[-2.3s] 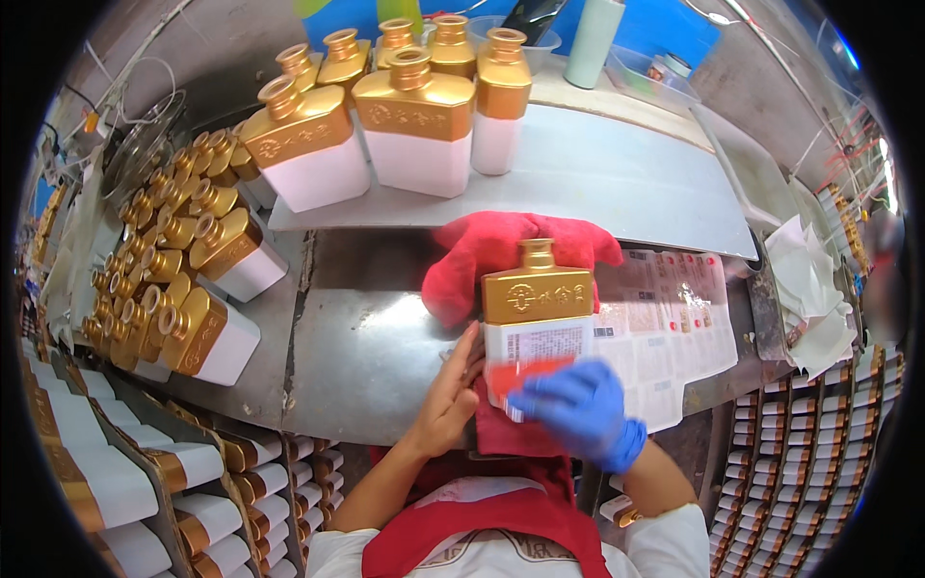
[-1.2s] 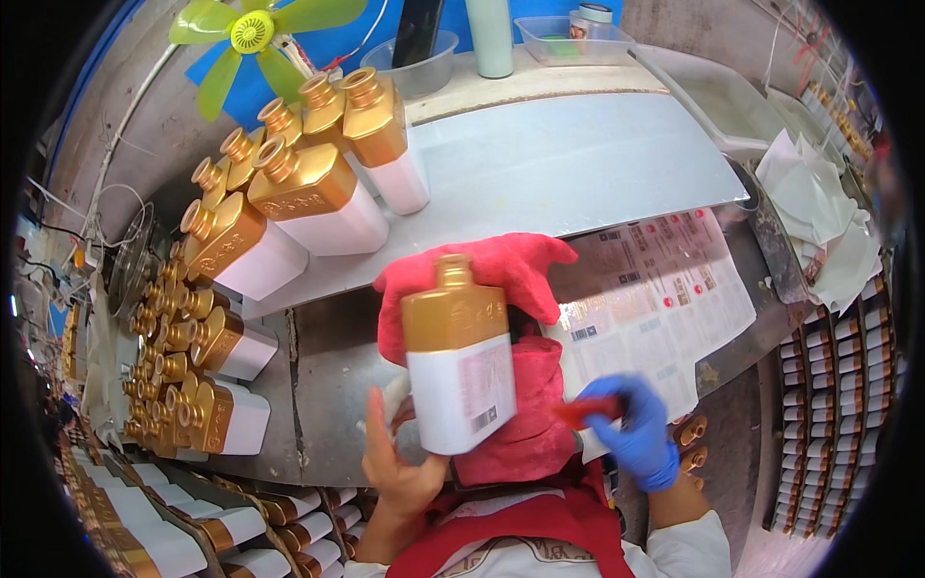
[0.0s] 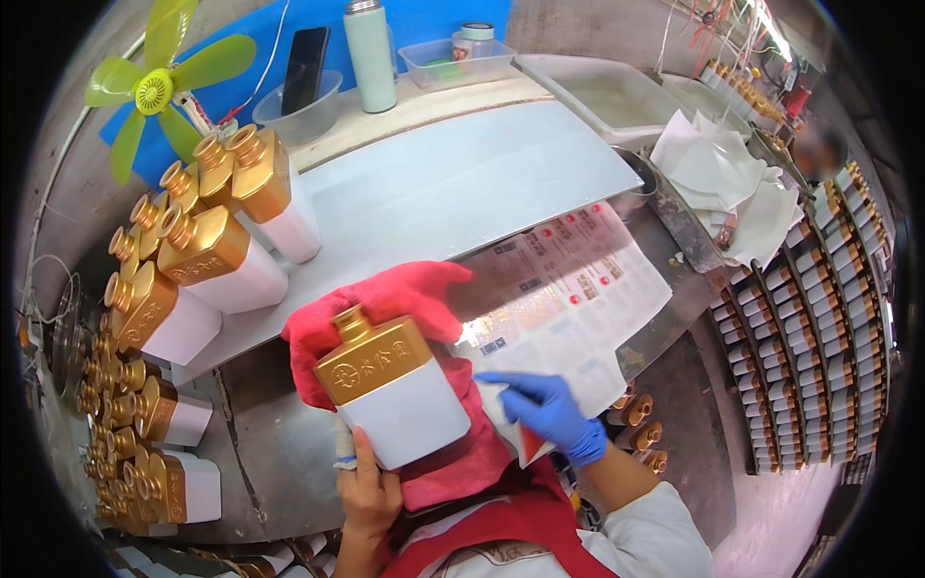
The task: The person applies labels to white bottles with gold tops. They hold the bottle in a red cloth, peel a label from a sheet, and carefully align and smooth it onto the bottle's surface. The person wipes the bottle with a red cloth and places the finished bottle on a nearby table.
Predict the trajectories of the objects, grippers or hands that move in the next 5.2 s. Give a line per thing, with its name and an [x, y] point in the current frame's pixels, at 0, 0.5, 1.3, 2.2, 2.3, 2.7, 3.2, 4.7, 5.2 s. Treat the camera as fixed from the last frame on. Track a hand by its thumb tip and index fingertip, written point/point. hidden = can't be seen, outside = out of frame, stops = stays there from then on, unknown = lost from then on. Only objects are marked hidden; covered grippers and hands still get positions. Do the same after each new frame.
red plastic squeegee: [530, 441] [615, 262] [640, 264] [650, 393] [645, 393] [535, 462] [476, 449] [494, 431] hidden
clear label with red logo: hidden hidden hidden [626, 356] [620, 355] [446, 456] [407, 417] stops
left hand: [388, 462]/[356, 427] [386, 466]/[352, 433] [397, 464]/[363, 429] [402, 462]/[358, 426] [403, 462]/[357, 426] [411, 487]/[335, 416] [409, 427]/[329, 382] [390, 426]/[343, 386] [417, 434]/[402, 387]
right hand: [504, 397]/[485, 372] [605, 235]/[622, 226] [642, 224]/[643, 222] [636, 349]/[641, 343] [634, 349]/[639, 344] [461, 429]/[466, 424] [431, 404]/[442, 394] [452, 385]/[459, 348] [434, 421]/[442, 363]

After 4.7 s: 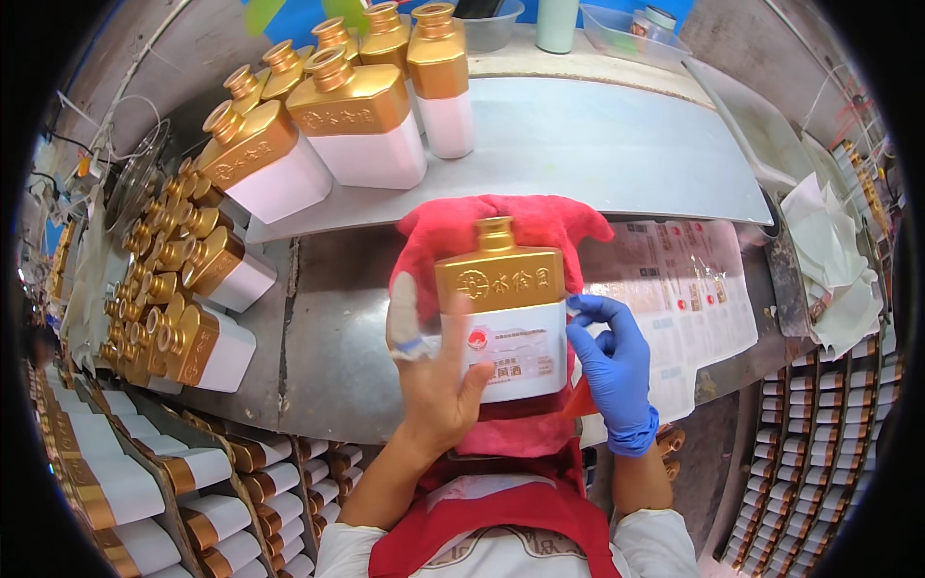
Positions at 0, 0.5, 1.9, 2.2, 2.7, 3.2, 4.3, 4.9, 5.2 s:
clear label with red logo: [509, 354] [504, 352] [505, 355] [506, 355] [507, 359] [506, 352] [507, 354] [524, 351] [530, 353]
left hand: [489, 355]/[461, 295] [504, 374]/[513, 320] [498, 375]/[444, 295] [486, 366]/[442, 291] [478, 334]/[429, 264] [492, 346]/[428, 265] [488, 362]/[430, 281] [511, 360]/[526, 308] [511, 372]/[528, 323]
right hand: [562, 337]/[579, 303] [527, 367]/[553, 312] [533, 375]/[556, 319] [538, 367]/[555, 321] [540, 356]/[555, 319] [528, 352]/[546, 313] [536, 370]/[552, 316] [535, 364]/[548, 318] [537, 379]/[553, 323]

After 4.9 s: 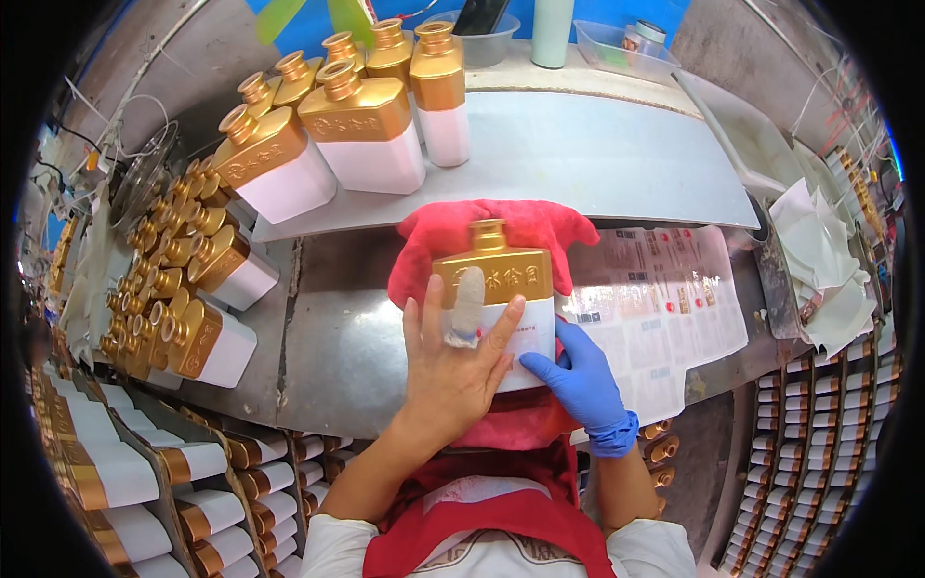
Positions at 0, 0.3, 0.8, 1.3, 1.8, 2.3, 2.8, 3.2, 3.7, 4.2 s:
red plastic squeegee: hidden hidden [561, 364] [565, 353] [606, 375] [602, 361] [537, 357] [533, 347] stops
clear label with red logo: [516, 347] [522, 349] [512, 344] [501, 348] [504, 347] [503, 350] [498, 352] [495, 352] [495, 352] hidden
left hand: [503, 354]/[517, 304] [503, 367]/[519, 318] [500, 362]/[506, 306] [480, 348]/[469, 282] [477, 353]/[465, 283] [476, 374]/[465, 288] [493, 404]/[460, 293] stops
right hand: [526, 359]/[539, 317] [528, 374]/[544, 323] [516, 364]/[536, 315] [529, 352]/[538, 318] [636, 300]/[589, 303] [611, 371]/[617, 322] [539, 373]/[558, 325] [536, 362]/[554, 317] [534, 358]/[549, 317] [532, 355]/[547, 314]

